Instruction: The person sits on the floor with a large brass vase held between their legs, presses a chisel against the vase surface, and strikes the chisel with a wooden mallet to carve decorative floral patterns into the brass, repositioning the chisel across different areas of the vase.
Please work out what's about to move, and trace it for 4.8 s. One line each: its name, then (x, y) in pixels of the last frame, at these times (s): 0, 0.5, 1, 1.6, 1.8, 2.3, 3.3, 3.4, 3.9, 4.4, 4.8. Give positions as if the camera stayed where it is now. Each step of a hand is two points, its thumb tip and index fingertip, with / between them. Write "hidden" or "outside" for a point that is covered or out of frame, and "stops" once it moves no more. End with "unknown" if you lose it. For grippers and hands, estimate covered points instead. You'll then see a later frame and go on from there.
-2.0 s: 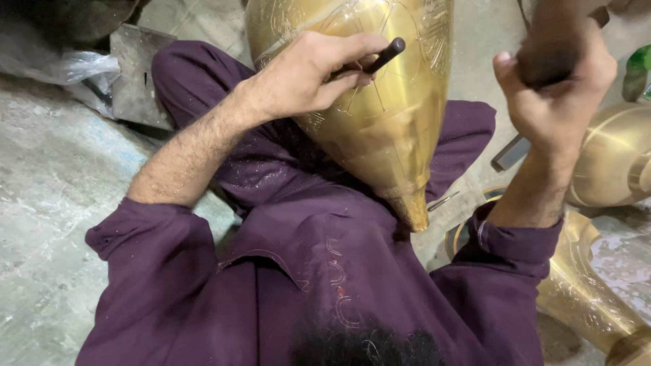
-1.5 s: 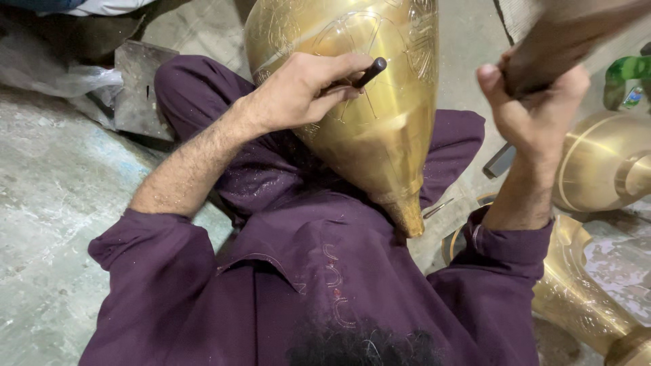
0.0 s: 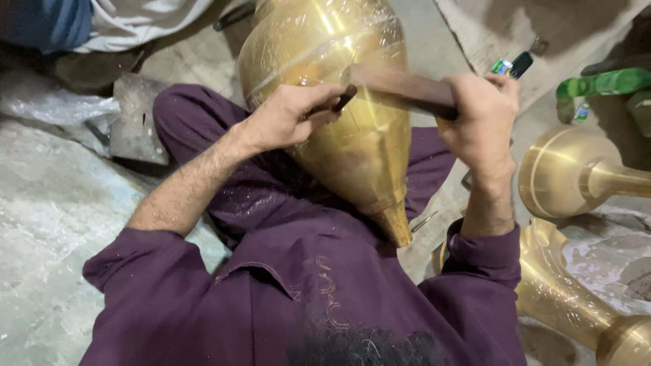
dark metal chisel: (343, 101) (341, 110) (335, 118) (341, 118) (347, 124) (355, 143) (274, 118) (274, 120) (276, 117) (269, 112) (274, 115)
wooden bar mallet: (417, 93) (414, 94) (503, 84) (429, 115) (425, 128) (448, 186) (360, 75) (384, 65) (339, 60) (288, 65) (266, 68)
left hand: (335, 118)/(347, 90) (333, 124)/(348, 96) (325, 133)/(336, 107) (332, 129)/(349, 110) (331, 134)/(357, 118) (334, 142)/(359, 141) (286, 127)/(271, 112) stops
right hand: (444, 106)/(447, 90) (452, 106)/(456, 86) (434, 123)/(451, 111) (426, 129)/(444, 114) (420, 134)/(435, 125) (413, 149)/(435, 152) (399, 86)/(404, 77) (387, 78)/(394, 74) (344, 68)/(350, 63) (336, 60)/(334, 44) (297, 55)/(304, 42)

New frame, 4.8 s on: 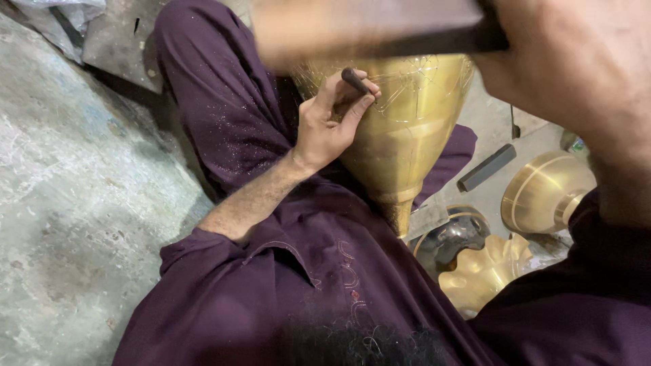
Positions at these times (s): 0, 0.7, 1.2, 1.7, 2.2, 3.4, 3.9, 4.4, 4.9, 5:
dark metal chisel: (358, 83) (345, 63) (477, 59) (485, 75) (467, 75) (475, 86) (470, 85) (470, 88) (466, 87) (462, 91)
wooden bar mallet: (407, 28) (512, 31) (507, 96) (616, 88) (596, 98) (603, 95) outside outside outside (531, 87)
left hand: (367, 99)/(362, 76) (368, 80)/(361, 55) (455, 85)/(488, 46) (459, 94)/(494, 66) (450, 94)/(458, 77) (449, 101)/(485, 75) (444, 103)/(480, 79) (448, 105)/(485, 78) (442, 105)/(481, 76) (441, 106)/(482, 77)
right hand: (464, 26)/(485, 12) (535, 78)/(557, 43) (494, 132)/(515, 124) (568, 97)/(600, 88) (560, 100)/(587, 88) (547, 104)/(572, 96) (550, 106)/(575, 98) stops

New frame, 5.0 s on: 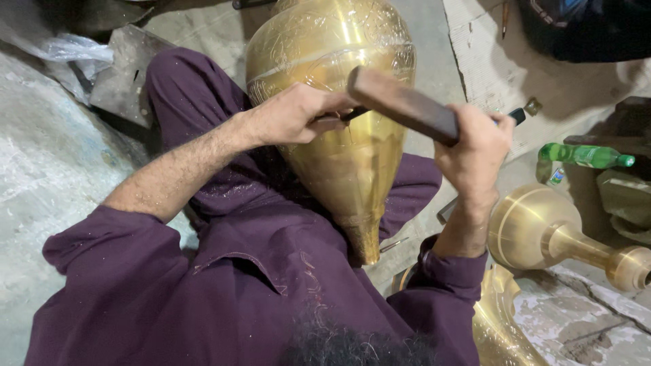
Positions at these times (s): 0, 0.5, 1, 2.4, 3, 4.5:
dark metal chisel: (353, 114) (348, 117) (343, 120) (373, 161) (373, 166) (360, 179)
wooden bar mallet: (415, 110) (422, 107) (434, 104) (444, 201) (463, 223) (406, 208)
left hand: (341, 127)/(364, 102) (334, 130)/(355, 105) (332, 136)/(349, 109) (351, 159)/(378, 160) (349, 165)/(379, 169) (338, 172)/(369, 182)
right hand: (436, 127)/(450, 115) (429, 124)/(443, 112) (425, 127)/(439, 116) (415, 184)/(426, 183) (420, 185)/(436, 189) (413, 191)/(424, 194)

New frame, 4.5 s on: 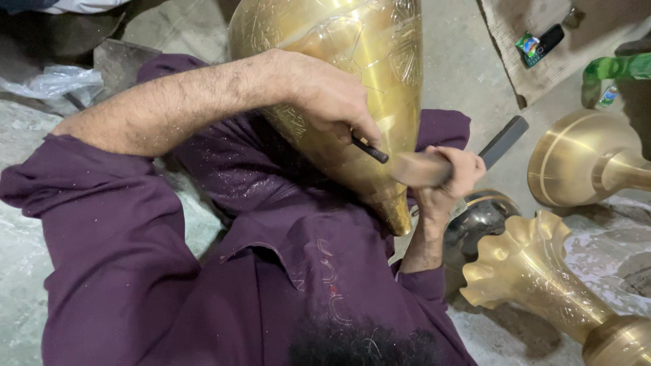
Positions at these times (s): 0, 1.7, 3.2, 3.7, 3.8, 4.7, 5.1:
dark metal chisel: (368, 149) (303, 24) (301, 37) (304, 44) (302, 43) (308, 47) (308, 47)
wooden bar mallet: (425, 170) outside outside outside outside outside outside
left hand: (343, 146)/(378, 151) (311, 51)/(297, 8) (309, 63)/(295, 19) (312, 68)/(302, 36) (310, 69)/(297, 29) (313, 70)/(305, 32) (314, 71)/(304, 36)
right hand: (430, 150)/(443, 152) outside outside outside outside outside outside

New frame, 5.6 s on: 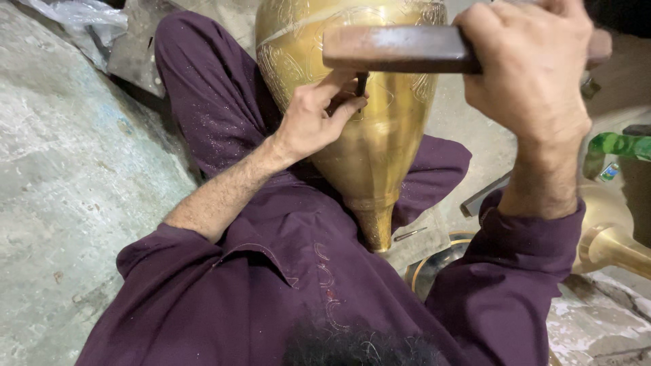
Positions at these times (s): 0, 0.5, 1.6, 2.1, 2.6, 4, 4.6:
dark metal chisel: (361, 84) (366, 85) (403, 110) (406, 124) (406, 129) (396, 139) (401, 129)
wooden bar mallet: (432, 50) (441, 59) (453, 131) (466, 163) (485, 182) (480, 190) (453, 172)
left hand: (359, 103)/(361, 69) (360, 101)/(369, 68) (383, 122)/(417, 108) (379, 126)/(415, 124) (378, 132)/(415, 132) (369, 138)/(401, 140) (375, 124)/(409, 122)
right hand: (480, 61)/(477, 31) (471, 65)/(477, 45) (453, 137)/(472, 133) (442, 154)/(461, 152) (440, 160)/(453, 163) (440, 168)/(455, 164) (434, 167)/(453, 163)

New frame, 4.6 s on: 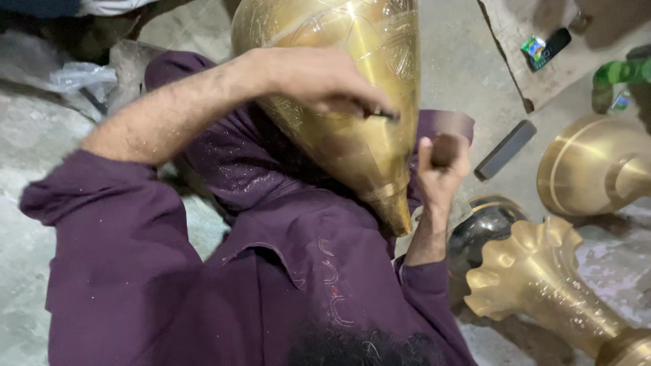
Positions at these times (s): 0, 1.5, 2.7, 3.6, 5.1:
dark metal chisel: (380, 113) (326, 89) (298, 111) (306, 110) (389, 118)
wooden bar mallet: (446, 142) (458, 28) (270, 83) (288, 93) (452, 143)
left hand: (354, 114)/(386, 104) (327, 108)/(325, 77) (319, 112)/(305, 101) (325, 111)/(312, 102) (364, 126)/(397, 114)
right hand: (425, 141)/(443, 133) (439, 66)/(442, 47) (342, 37)/(330, 24) (326, 40)/(315, 34) (445, 143)/(459, 138)

